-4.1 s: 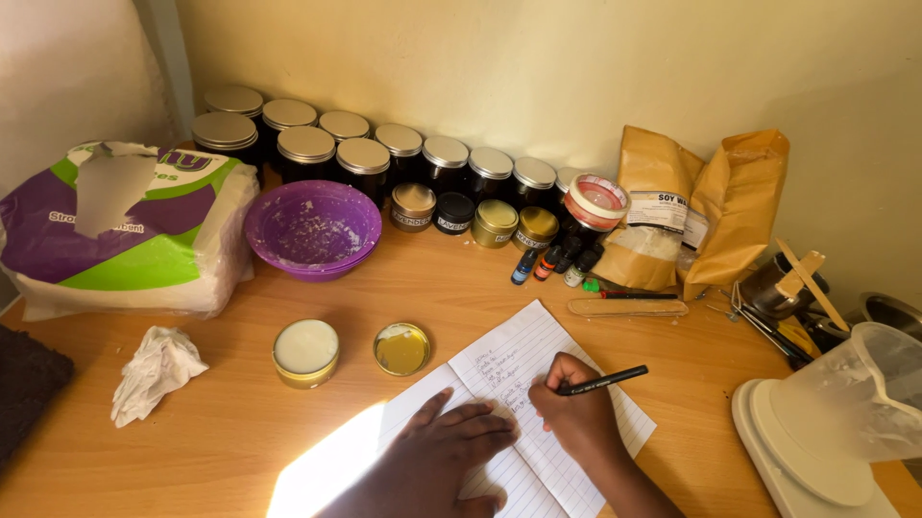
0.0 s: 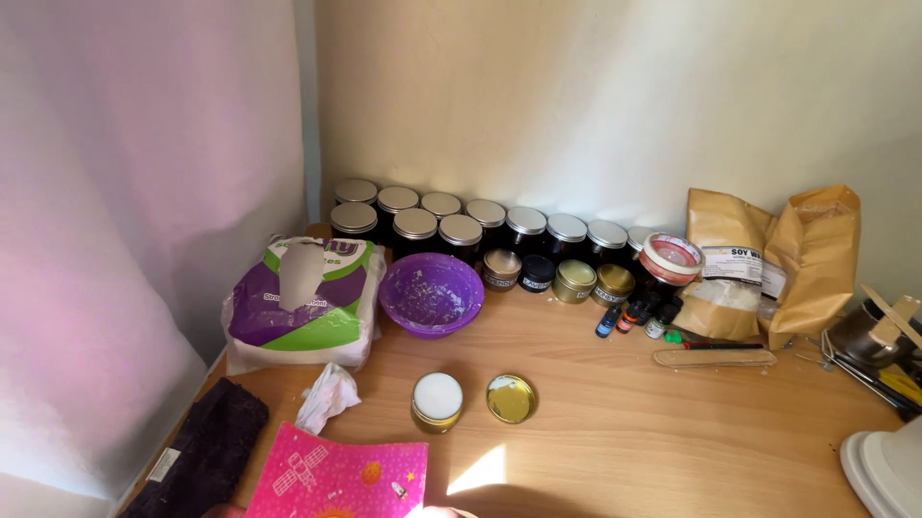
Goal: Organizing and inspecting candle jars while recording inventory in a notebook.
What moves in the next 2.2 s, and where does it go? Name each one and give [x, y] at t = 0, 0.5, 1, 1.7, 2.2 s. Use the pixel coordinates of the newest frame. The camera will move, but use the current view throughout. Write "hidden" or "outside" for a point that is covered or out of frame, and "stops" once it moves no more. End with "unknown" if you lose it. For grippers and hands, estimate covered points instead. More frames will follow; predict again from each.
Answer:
notebook with pink cover: hidden hidden [659, 441] [772, 435] [790, 424]

